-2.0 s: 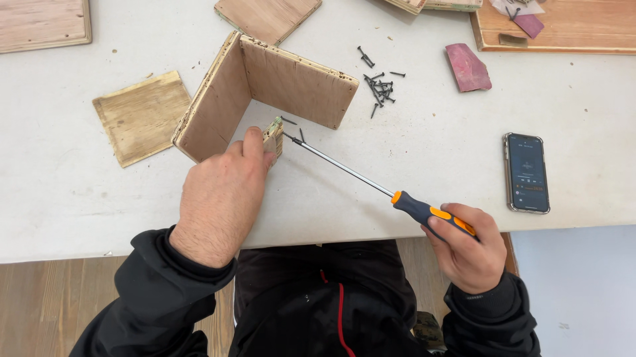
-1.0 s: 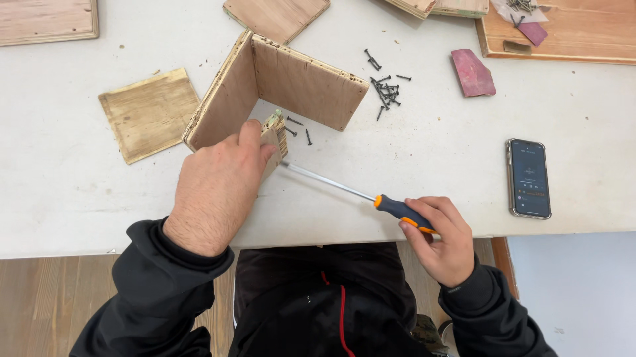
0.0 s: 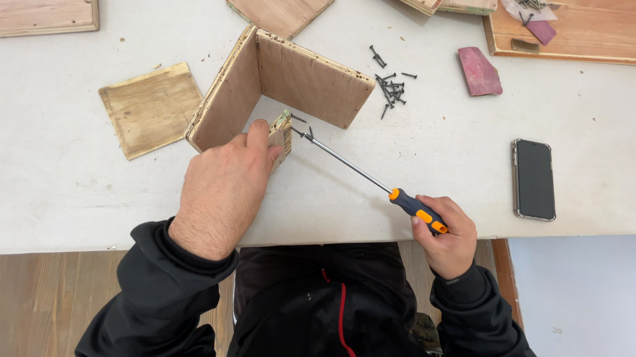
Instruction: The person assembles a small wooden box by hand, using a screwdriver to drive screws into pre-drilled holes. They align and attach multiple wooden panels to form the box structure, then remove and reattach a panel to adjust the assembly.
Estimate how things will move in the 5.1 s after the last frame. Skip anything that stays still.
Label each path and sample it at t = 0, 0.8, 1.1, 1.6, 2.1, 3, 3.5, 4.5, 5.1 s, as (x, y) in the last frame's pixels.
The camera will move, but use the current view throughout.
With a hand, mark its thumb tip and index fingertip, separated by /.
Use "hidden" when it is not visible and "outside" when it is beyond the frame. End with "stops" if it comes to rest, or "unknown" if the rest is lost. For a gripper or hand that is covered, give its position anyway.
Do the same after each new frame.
screwdriver with black and orange handle: (394, 194) (393, 208) (398, 198) (395, 192) (395, 188) (393, 190) (391, 188) (395, 178) (389, 166)
square plywood panel with a rough edge: (280, 142) (289, 137) (293, 133) (295, 134) (291, 129) (285, 126) (282, 124) (278, 123) (287, 131)
black screw: (299, 133) (305, 137) (311, 136) (314, 135) (309, 129) (304, 128) (301, 125) (298, 125) (300, 136)
left hand: (276, 152)/(253, 150) (289, 157)/(268, 139) (271, 164)/(268, 128) (277, 165)/(275, 129) (271, 163)/(269, 125) (265, 161)/(262, 121) (261, 157)/(258, 119) (277, 146)/(254, 117) (285, 154)/(264, 123)
right hand: (416, 216)/(419, 199) (422, 227)/(397, 234) (422, 211)/(428, 194) (422, 210)/(416, 212) (422, 206)/(419, 198) (412, 215)/(425, 214) (419, 204)/(404, 206) (414, 189)/(429, 175) (398, 183)/(402, 171)

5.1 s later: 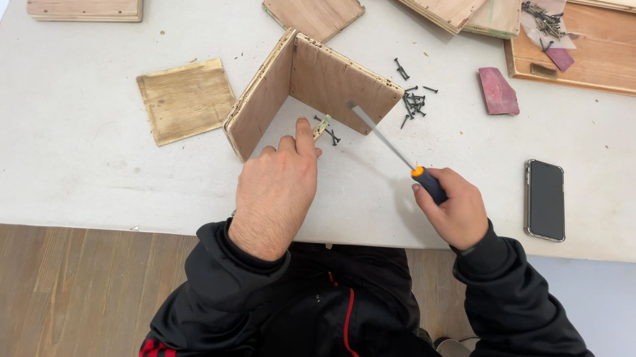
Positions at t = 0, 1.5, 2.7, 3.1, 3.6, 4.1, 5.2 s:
screwdriver with black and orange handle: (415, 171) (400, 151) stops
square plywood panel with a rough edge: (320, 130) (330, 140) (326, 181) (320, 184) (350, 224) (364, 203) (476, 144)
black screw: (332, 135) (339, 148) hidden hidden (373, 157) stops
left hand: (316, 151)/(300, 120) (313, 163)/(309, 132) (267, 186)/(284, 167) (269, 168)/(279, 153) (308, 186)/(314, 162) (315, 182)/(339, 181) (154, 48)/(146, 44)
right hand: (417, 190)/(422, 180) (352, 141)/(364, 164) (375, 165)/(372, 160) (385, 163)/(382, 153) (375, 205)/(387, 185) (379, 207)/(385, 178) (513, 154)/(499, 168)

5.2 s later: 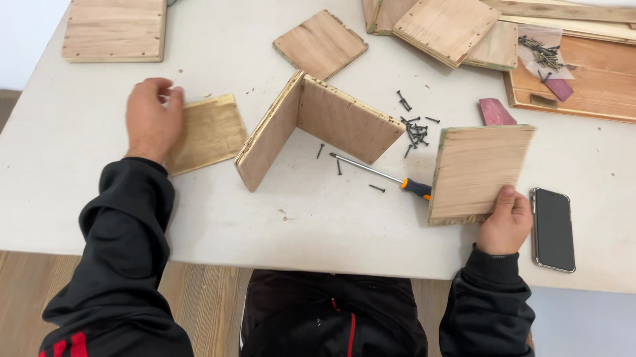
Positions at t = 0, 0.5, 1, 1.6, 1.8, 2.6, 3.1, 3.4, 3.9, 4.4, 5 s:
square plywood panel with a rough edge: (479, 175) (451, 173) (449, 174) (444, 180) (447, 181) (457, 195) stops
square plywood panel with a green-stained edge: (320, 45) (334, 35) (342, 23) (276, 23) (256, 20) (394, 204) (393, 216) (399, 223) (387, 226) (390, 203) (393, 228)
left hand: (172, 87)/(165, 83) (327, 53)/(284, 19) (322, 57)/outside (230, 24)/(218, 5) (201, 0)/outside (364, 185)/(356, 156) (359, 262)/(338, 204) (348, 247)/(344, 208) (377, 320)/(376, 230) (374, 250)/(375, 223) (354, 246)/(342, 224)
right hand: (516, 186)/(503, 198) (492, 189)/(491, 188) (489, 189)/(487, 186) (490, 189)/(486, 182) (494, 190)/(489, 183) (500, 221)/(518, 209) (404, 229)/(412, 220) (401, 231)/(408, 211) (402, 218)/(383, 214) (403, 218)/(395, 198) (410, 235)/(430, 207)

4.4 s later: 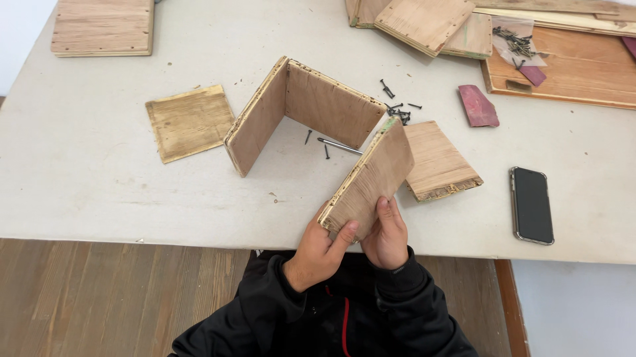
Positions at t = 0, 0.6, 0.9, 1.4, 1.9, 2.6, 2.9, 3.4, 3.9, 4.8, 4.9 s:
square plywood panel with a green-stained edge: (370, 178) (374, 202) (381, 210) (381, 201) (376, 201) (388, 199) (388, 196) (382, 186) (388, 160) (320, 169) (314, 158)
L-shaped assembly of two plywood panels: (288, 99) (288, 99) (288, 99) (286, 98) (293, 119) (282, 126) (267, 132) (260, 135) (262, 130) (215, 182) (213, 184)
left hand: (356, 221)/(356, 198) (338, 224)/(326, 204) (313, 209)/(301, 185) (238, 143)/(239, 113) (294, 205)/(293, 168) (321, 224)/(314, 185) (321, 230)/(309, 192) (331, 223)/(313, 184) (296, 192)/(311, 180) (313, 227)/(304, 204) (316, 223)/(306, 202)
right hand: (385, 197)/(377, 180) (392, 212)/(410, 185) (396, 216)/(405, 209) (399, 212)/(410, 196) (404, 207)/(414, 186) (418, 200)/(427, 176) (412, 193)/(419, 168) (418, 183)/(420, 160) (436, 148)/(444, 119) (326, 155)/(317, 156) (318, 152)/(308, 153)

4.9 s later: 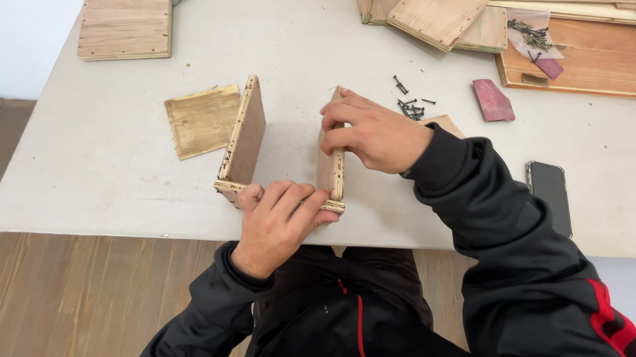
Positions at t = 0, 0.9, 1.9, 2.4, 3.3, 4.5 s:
square plywood panel with a green-stained edge: (333, 154) (337, 136) (338, 99) (302, 104) (287, 92) (291, 91)
L-shaped assembly of two plywood panels: (236, 180) (238, 170) (286, 188) (288, 192) (303, 203) (302, 203)
left hand: (338, 216)/(328, 195) (353, 214)/(353, 178) (334, 155)/(349, 142) (341, 156)/(342, 139) (335, 137)/(338, 123) (365, 127)/(346, 127)
right hand: (337, 148)/(328, 149) (334, 227)/(347, 182) (355, 176)/(352, 162) (356, 166)/(348, 159) (345, 145)/(329, 138) (349, 149)/(336, 138)

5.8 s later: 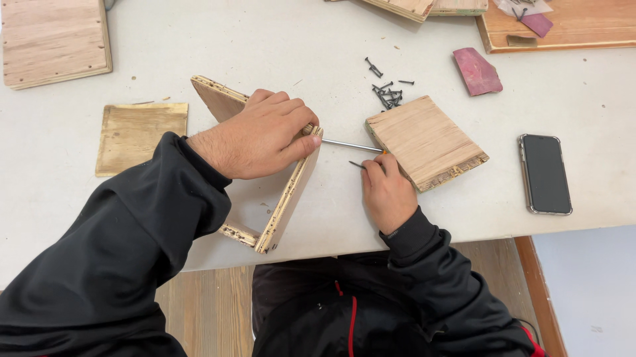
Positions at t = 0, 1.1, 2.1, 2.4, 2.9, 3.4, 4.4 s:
black screw: (357, 165) (333, 140) (321, 135) (321, 135) (322, 135) hidden hidden
right hand: (366, 170)/(369, 160) (338, 142)/(336, 137) (332, 136)/(326, 142) (332, 128)/(321, 156) (335, 127)/(321, 160) (330, 131)/(320, 149) (331, 132)/(322, 150)

